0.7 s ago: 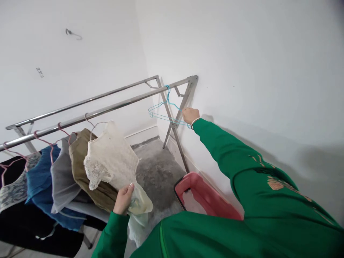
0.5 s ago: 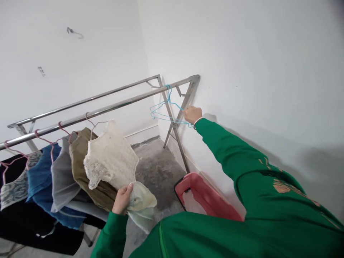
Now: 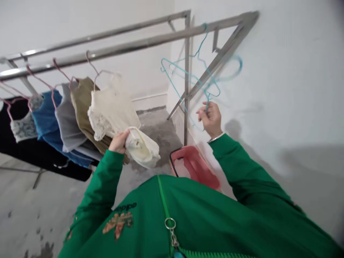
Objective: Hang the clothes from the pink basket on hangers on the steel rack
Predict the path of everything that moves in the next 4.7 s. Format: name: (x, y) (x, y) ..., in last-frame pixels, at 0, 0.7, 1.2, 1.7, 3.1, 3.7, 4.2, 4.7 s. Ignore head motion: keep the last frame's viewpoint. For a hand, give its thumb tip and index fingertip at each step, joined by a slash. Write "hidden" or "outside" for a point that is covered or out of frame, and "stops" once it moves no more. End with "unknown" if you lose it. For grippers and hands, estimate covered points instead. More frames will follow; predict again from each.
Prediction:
white ribbed top: (142, 148) (140, 150) (154, 155) (137, 154) (164, 147) (165, 148) (179, 153) (153, 114)
light blue wire hanger: (201, 105) (172, 154) (162, 140) (152, 136) (161, 128) (153, 128) (159, 120) (128, 75)
left hand: (133, 128)/(133, 131) (143, 133)/(144, 137) (147, 138)/(145, 138) (133, 137)/(129, 140) (123, 140)/(123, 140) (137, 129)/(135, 132) (134, 130)/(133, 124) (131, 154)/(134, 151)
right hand: (200, 108)/(199, 105) (172, 150)/(171, 158) (171, 134)/(171, 129) (160, 158)/(160, 155) (191, 136)/(191, 137) (190, 139)/(187, 138) (198, 131)/(195, 138) (155, 92)/(160, 101)

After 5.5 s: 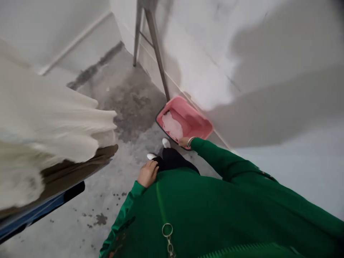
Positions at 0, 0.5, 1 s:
white garment with dark print: (172, 125) (171, 122) (177, 118)
left hand: (158, 165)/(160, 163) (160, 165)/(161, 165) (158, 146)/(158, 146)

